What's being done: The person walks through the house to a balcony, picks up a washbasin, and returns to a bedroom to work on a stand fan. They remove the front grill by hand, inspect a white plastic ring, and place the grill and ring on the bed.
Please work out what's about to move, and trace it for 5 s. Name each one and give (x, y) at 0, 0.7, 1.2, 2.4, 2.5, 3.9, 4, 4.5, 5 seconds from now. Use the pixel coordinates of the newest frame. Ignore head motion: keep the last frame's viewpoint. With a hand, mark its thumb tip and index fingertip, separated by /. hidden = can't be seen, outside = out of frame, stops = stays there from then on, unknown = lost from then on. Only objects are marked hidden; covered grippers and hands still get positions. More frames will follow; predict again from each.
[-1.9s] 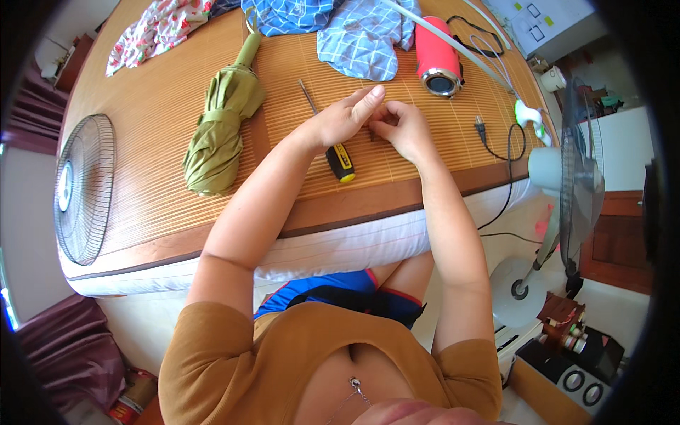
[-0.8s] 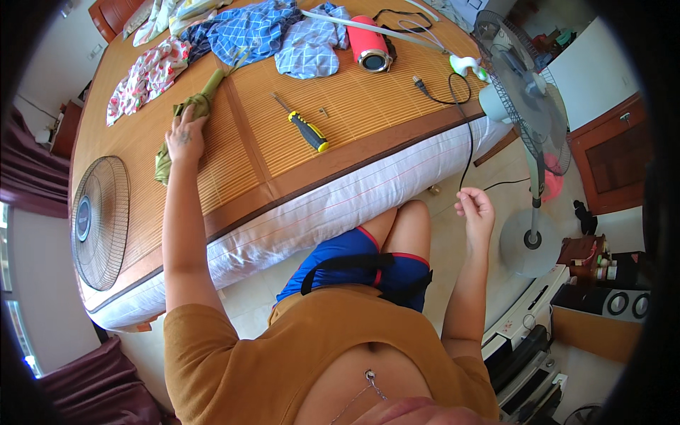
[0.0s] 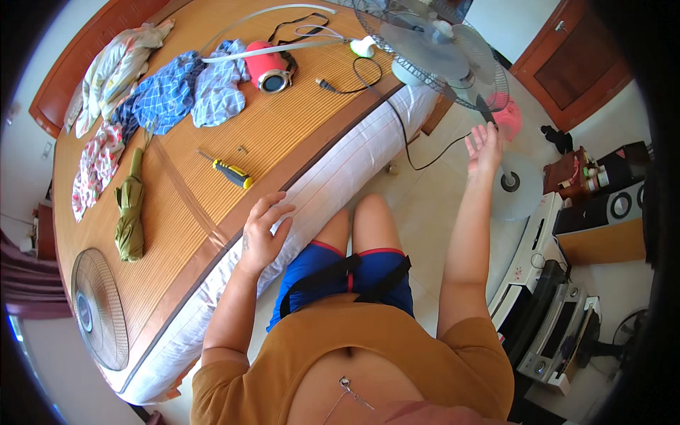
black power cord with plug: (405, 138) (405, 138) (377, 107) (457, 146) stops
left hand: (289, 222)/(292, 209) (277, 233)/(279, 224) (282, 237)/(286, 230) (321, 163)/(322, 145) (320, 162)/(319, 142) (318, 178)/(311, 150) (311, 180)/(308, 151) (325, 173)/(316, 147) (326, 177)/(318, 150)
right hand: (489, 122)/(488, 124) (364, 131)/(364, 125) (366, 113)/(373, 113) (405, 305)/(405, 303) (401, 312)/(401, 310) (421, 253)/(414, 255) (431, 245)/(424, 246) (461, 176)/(458, 174) (413, 174)/(413, 175)

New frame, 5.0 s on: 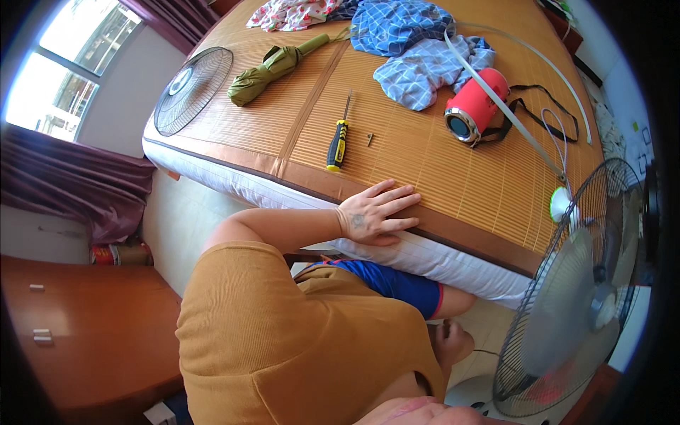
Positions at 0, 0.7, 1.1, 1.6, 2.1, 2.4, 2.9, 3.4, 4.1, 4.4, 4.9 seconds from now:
white plastic fan ring: (494, 98) (494, 98) (494, 98) (494, 98) (499, 98) (526, 38) hidden hidden hidden hidden hidden
left hand: (393, 239)/(416, 219) (360, 148)/(362, 139) (215, 106)/(197, 95) (236, 108)/(230, 106) (457, 78)/(478, 69) (472, 20)/(475, 18) unknown
right hand: (447, 321)/(448, 321) (460, 321)/(461, 323) (451, 331)/(454, 330) (443, 332)/(444, 331) (433, 337)/(435, 334) (428, 350)/(430, 348) unknown

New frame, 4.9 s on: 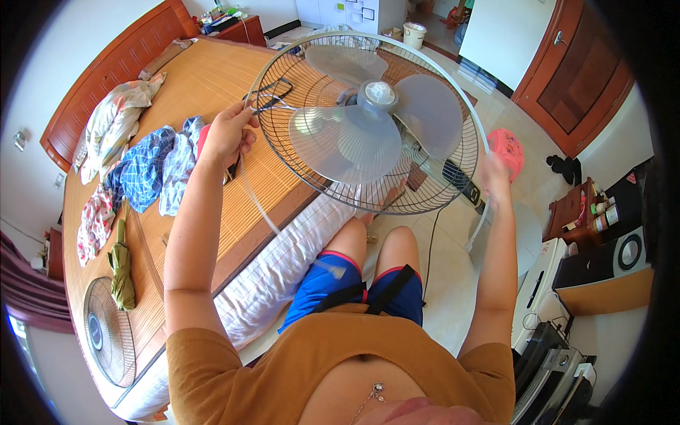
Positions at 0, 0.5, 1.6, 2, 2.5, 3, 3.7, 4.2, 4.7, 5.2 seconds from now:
white plastic fan ring: (382, 38) outside (206, 136) stops
black wire front fan grill: (107, 330) (107, 330) (107, 330) (119, 355) (99, 349) (47, 197) (380, 109) (378, 119) (375, 121) (366, 126)
left hand: (251, 109)/(258, 110) (188, 139)/(194, 127) (132, 329)/(118, 334) (139, 384)/(145, 407) (104, 401)/(105, 399) (51, 328)/(62, 325) (281, 97)/(274, 121) (277, 108)/(260, 123) (263, 117)/(258, 112) (261, 107)/(252, 98)
right hand: (488, 159)/(484, 153) (519, 167)/(513, 144) (305, 189)/(298, 169) (323, 200)/(316, 187) (287, 243)/(280, 237) (349, 146)/(345, 100) (498, 132)/(490, 130) (483, 135)/(478, 137) (479, 127)/(480, 119) (484, 127)/(470, 119)

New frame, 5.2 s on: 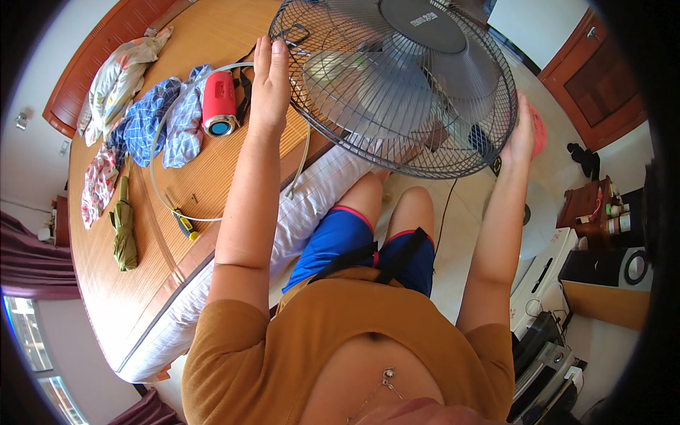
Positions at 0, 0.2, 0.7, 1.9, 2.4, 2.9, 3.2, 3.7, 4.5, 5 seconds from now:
white plastic fan ring: (218, 70) (218, 70) (218, 70) (218, 70) (218, 70) (218, 70) (218, 70) (218, 70) (218, 70) (248, 86)
left hand: (276, 42)/(267, 36) (295, 37)/(269, 36) (261, 39)/(262, 34) (265, 19)/(286, 19) (267, 16)/(284, 18) (276, 18)/(284, 18) (281, 16)/(283, 18) (277, 15)/(284, 15) (143, 169)/(140, 168) (245, 221)/(243, 210)
right hand: (521, 97)/(507, 87) (523, 99)/(516, 88) (527, 96)/(525, 89) unknown

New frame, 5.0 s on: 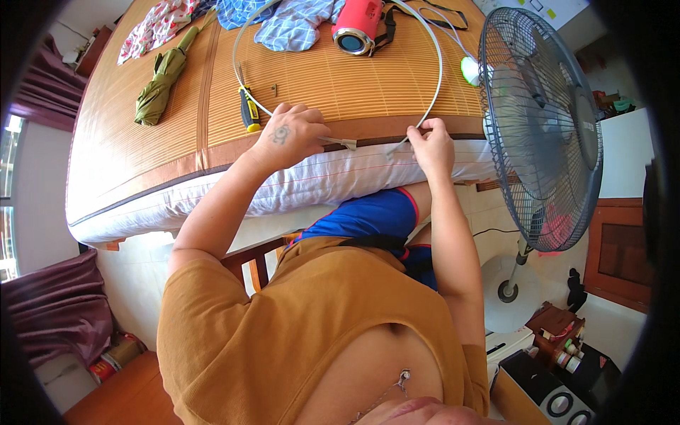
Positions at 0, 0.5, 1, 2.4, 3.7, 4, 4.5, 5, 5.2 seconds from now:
white plastic fan ring: (435, 37) (456, 41) hidden hidden (532, 17) (525, 16) (528, 21) (526, 29) (519, 34)
left hand: (320, 147)/(326, 136) (253, 90)/(252, 73) (357, 24)/(377, 6) (390, 23)/(402, 18) (408, 58)/(420, 47) (413, 59)/(423, 49) (417, 65)/(429, 57) (428, 71)/(438, 66) (428, 69)/(437, 62)
right hand: (410, 126)/(427, 128) (420, 153)/(433, 133) (593, 308)/(602, 298) (555, 289)/(564, 282) (541, 287)/(548, 279) stops

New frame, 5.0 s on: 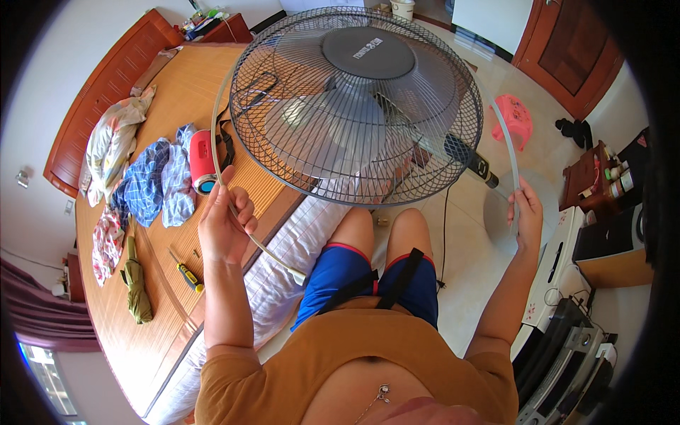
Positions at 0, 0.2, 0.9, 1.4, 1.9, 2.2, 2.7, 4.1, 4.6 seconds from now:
white plastic fan ring: (221, 90) (224, 99) (216, 90) (218, 85) (216, 83) (217, 84) (221, 89) (231, 152) (213, 155)
black wire front fan grill: (358, 100) (358, 100) (358, 100) (358, 100) (358, 100) (358, 100) (358, 100) (392, 181) (386, 177)
right hand: (518, 191)/(517, 176) (518, 189)/(516, 174) (519, 192)/(518, 177) (519, 187)/(518, 172) (518, 184)/(518, 170) (519, 188)/(519, 173) (519, 194)/(519, 179) (474, 164)/(489, 152) (462, 200)/(458, 194)

